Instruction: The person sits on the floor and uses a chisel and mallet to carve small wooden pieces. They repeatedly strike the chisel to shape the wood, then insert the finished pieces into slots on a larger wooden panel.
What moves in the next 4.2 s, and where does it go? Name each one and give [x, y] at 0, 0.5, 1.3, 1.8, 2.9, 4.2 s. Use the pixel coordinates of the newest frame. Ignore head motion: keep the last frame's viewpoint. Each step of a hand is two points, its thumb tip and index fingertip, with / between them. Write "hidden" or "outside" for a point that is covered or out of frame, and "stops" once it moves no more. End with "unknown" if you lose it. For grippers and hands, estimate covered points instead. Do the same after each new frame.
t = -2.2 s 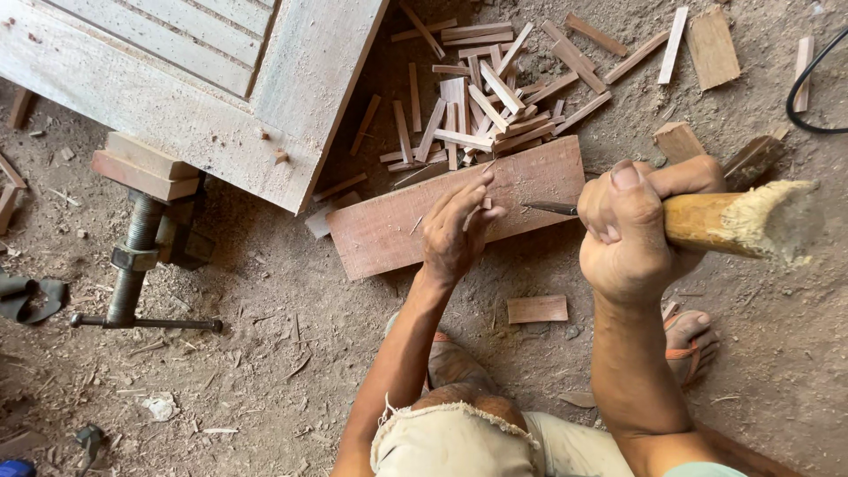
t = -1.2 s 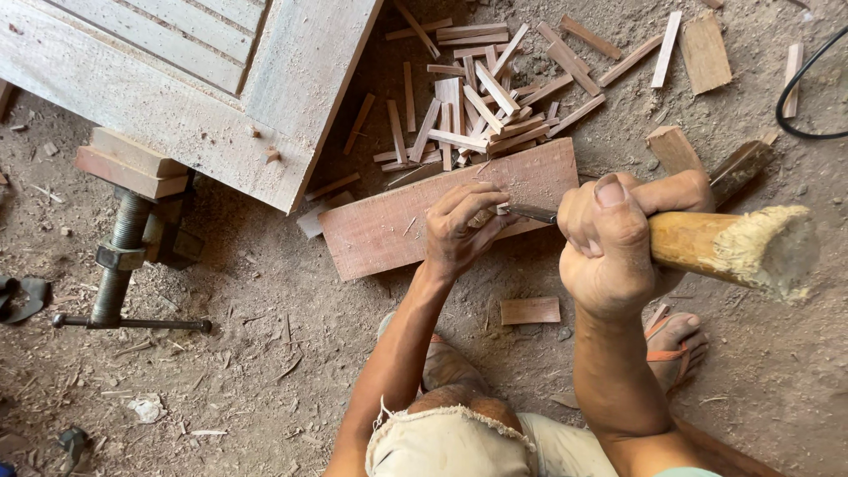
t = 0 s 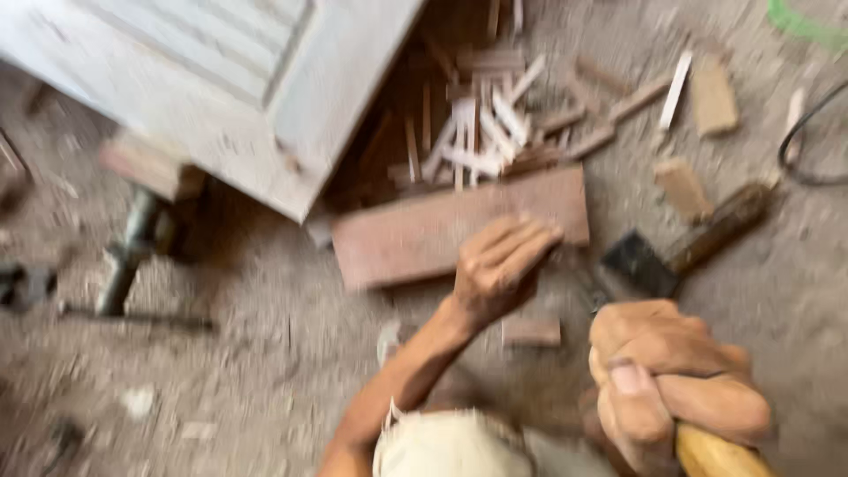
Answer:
wooden-handled chisel: [656, 404] [619, 272] [595, 304] [597, 272] [625, 238] [682, 316]
small wooden block: [546, 241] [530, 241] [571, 184] hidden hidden hidden
small wooden block: hidden hidden hidden hidden [501, 165] [511, 266]
left hand: [541, 236]/[551, 224] [530, 241]/[542, 202] [565, 189]/[576, 155] [422, 177]/[417, 166] [488, 181]/[482, 136] [519, 281]/[510, 237]
right hand: [601, 332]/[632, 347] [558, 195]/[562, 213] [570, 264]/[579, 277] [569, 239]/[582, 254] [599, 206]/[613, 229] [647, 277]/[664, 291]

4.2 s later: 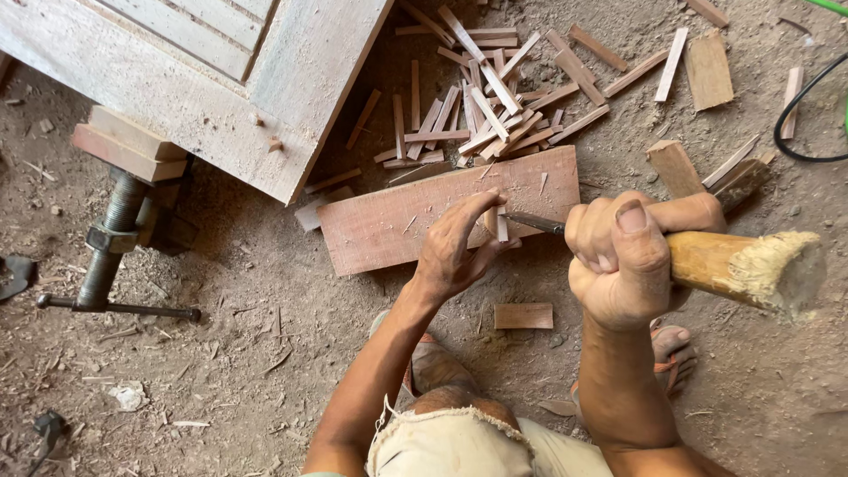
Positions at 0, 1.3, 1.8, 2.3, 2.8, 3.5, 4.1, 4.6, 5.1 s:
wooden-handled chisel: [669, 252] [652, 323] [617, 254] [595, 252] [593, 197] [659, 193] [671, 232] [590, 267] [614, 282]
small wooden block: [496, 223] [509, 225] [499, 223] [496, 219] [484, 207] [444, 198] [485, 218] [496, 222] [510, 206]
left hand: [503, 238]/[495, 191] [507, 224]/[511, 193] [518, 231]/[513, 190] [511, 239]/[511, 195] [503, 229]/[492, 175] [443, 202]/[431, 169] [486, 219]/[494, 193] [503, 224]/[509, 190] [502, 220]/[519, 194]
right hand: [636, 215]/[652, 229] [606, 246]/[647, 251] [608, 286]/[621, 321] [550, 211]/[562, 225] [552, 193]/[574, 199] [639, 145]/[652, 179] [641, 190]/[651, 213] [549, 220]/[593, 223] [622, 308]/[635, 321]

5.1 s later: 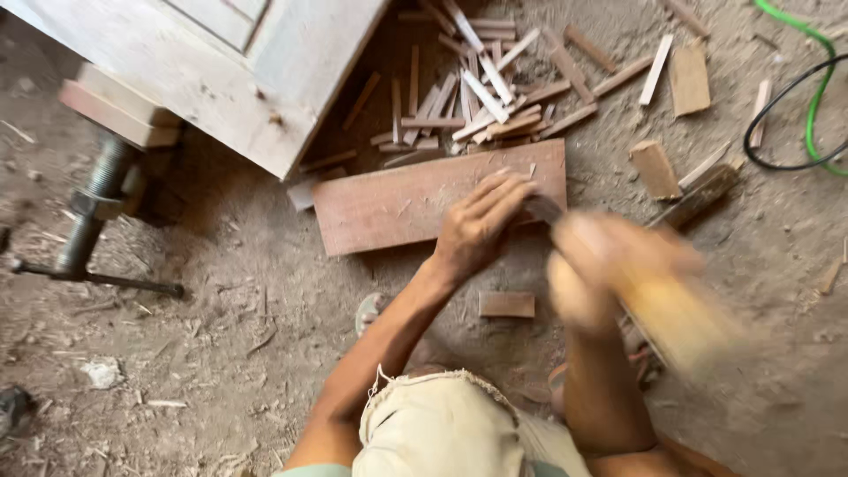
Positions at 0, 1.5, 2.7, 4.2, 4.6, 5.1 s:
wooden-handled chisel: [623, 278] [680, 222] [622, 309] [638, 217] [630, 214] [737, 201]
small wooden block: [519, 208] [486, 218] [512, 220] hidden hidden hidden
left hand: [511, 222]/[530, 196] [507, 221]/[498, 194] [515, 226]/[520, 205] [407, 179]/[404, 162] [414, 203]/[398, 174] [425, 206]/[426, 190]
right hand: [630, 302]/[642, 316] [655, 182]/[674, 206] [561, 228]/[588, 242] [633, 189]/[639, 200] [647, 194]/[641, 218] [769, 196]/[755, 208]

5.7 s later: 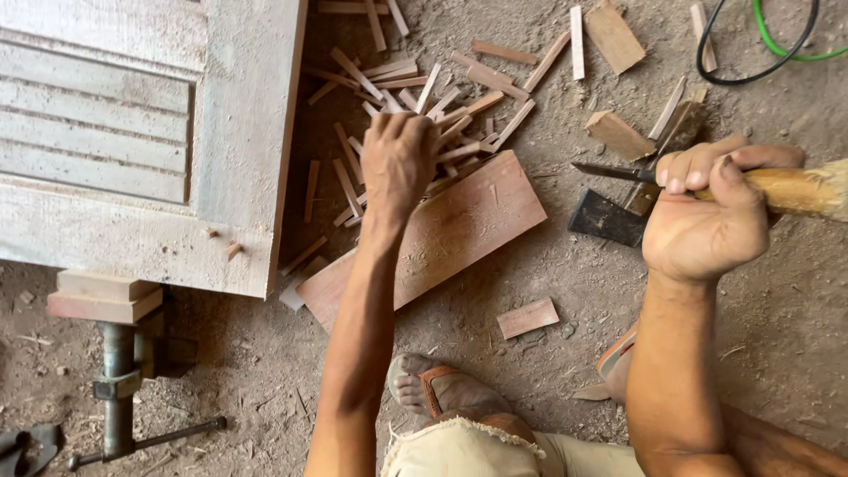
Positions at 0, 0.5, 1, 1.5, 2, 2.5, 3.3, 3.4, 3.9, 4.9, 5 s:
wooden-handled chisel: [722, 186] [691, 201] [651, 224] [481, 331] [464, 252] [499, 304] [460, 247] [500, 206] [515, 318] [483, 279] [506, 261]
thin wooden peg stick: hidden [403, 146] [419, 242] [417, 237] [410, 230] [408, 226] [406, 231] [408, 239] [421, 251] [416, 232] [422, 244]
left hand: [431, 123]/[426, 117] [411, 175]/[389, 132] [415, 251]/[408, 237] [427, 265]/[419, 265] [427, 264]/[426, 257] [422, 267]/[421, 263] [423, 251]/[416, 256] [425, 252]/[416, 262] [418, 252]/[415, 265] [428, 257]/[424, 260] [429, 260]/[427, 260]
right hand: [726, 172]/[732, 178] [682, 191]/[690, 196] [627, 217]/[640, 210] [454, 331]/[467, 324] [440, 244]/[448, 249] [475, 300]/[491, 297] [461, 212]/[475, 218] [479, 180]/[493, 186] [489, 235]/[500, 248] [452, 244]/[471, 272] [462, 243]/[479, 269]

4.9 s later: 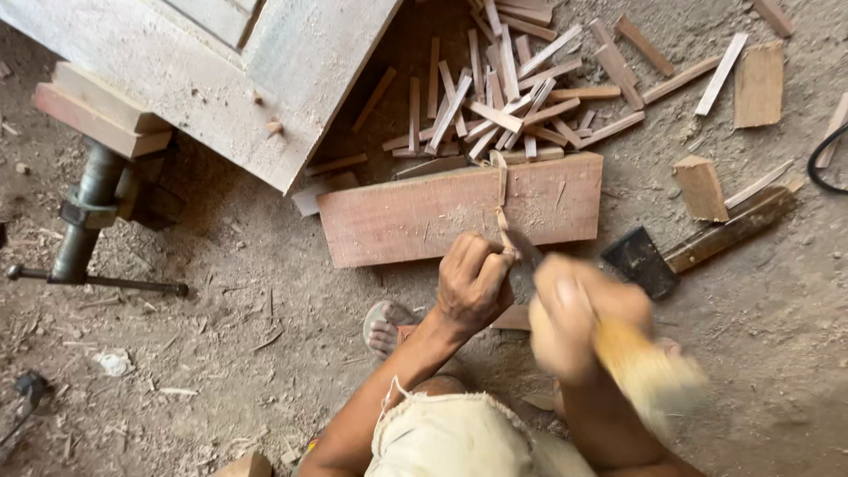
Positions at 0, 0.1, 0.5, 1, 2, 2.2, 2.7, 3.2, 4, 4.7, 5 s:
wooden-handled chisel: [596, 331] [613, 311] [637, 228] [603, 309] [595, 280] [604, 379] [615, 386] [613, 359] [616, 367] [576, 316] [544, 305]
thin wooden peg stick: [504, 229] [505, 244] [504, 233] [504, 249] [496, 257] [503, 239] [496, 245] [493, 264] [485, 254] stops
left hand: [505, 259]/[503, 264] [504, 262]/[507, 265] [511, 256]/[508, 262] [509, 261]/[508, 259] [508, 289]/[499, 284] [500, 280]/[497, 279] [517, 287]/[504, 293] [504, 279]/[492, 294] [488, 275]/[482, 289] [492, 277]/[491, 278] [502, 301]/[495, 304]
right hand: [575, 279]/[578, 313] [570, 272]/[572, 303] [612, 207]/[610, 229] [591, 276]/[590, 299] [571, 257]/[583, 267] [581, 357]/[592, 364] [597, 351]/[609, 353] [591, 338]/[597, 349] [599, 346]/[616, 354] [565, 309]/[577, 318] [559, 323]/[571, 331]

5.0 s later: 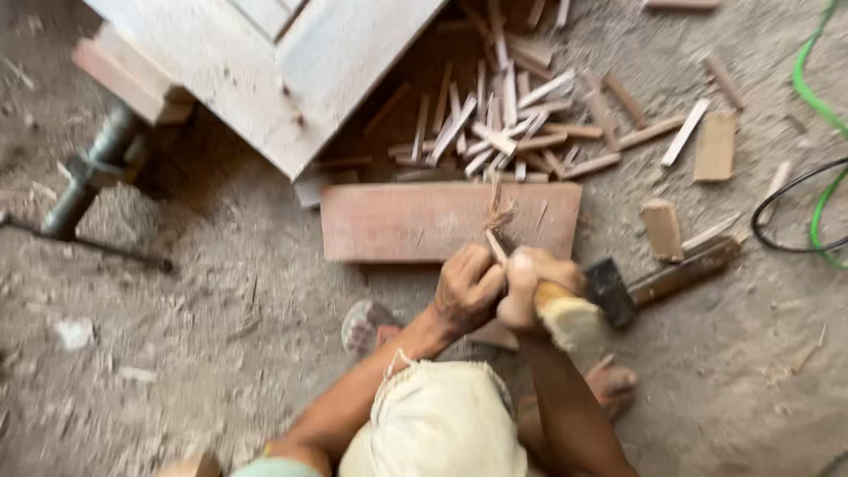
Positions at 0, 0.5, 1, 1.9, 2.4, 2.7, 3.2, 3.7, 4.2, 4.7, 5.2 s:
wooden-handled chisel: [546, 297] [634, 253] [619, 261] [531, 260] [543, 205] [528, 143] [499, 215] [413, 286] [319, 459] outside outside
thin wooden peg stick: [497, 249] [455, 216] [468, 221] [479, 233] [455, 260] [412, 243] hidden hidden hidden hidden hidden
left hand: [501, 296]/[495, 296] [428, 220]/[426, 211] [441, 221]/[442, 208] [488, 245]/[481, 242] [437, 265]/[439, 259] [409, 253]/[415, 253] [447, 258]/[431, 250] [427, 311]/[410, 319] [333, 456]/outside outside outside
right hand: [558, 315]/[569, 324] [624, 217]/[626, 234] [614, 225]/[622, 241] [512, 230]/[521, 233] [507, 202]/[506, 204] [508, 186]/[498, 183] [498, 217]/[486, 206] [524, 238]/[474, 219] [540, 213]/[494, 180] [500, 234]/[447, 198] [482, 234]/[433, 208]

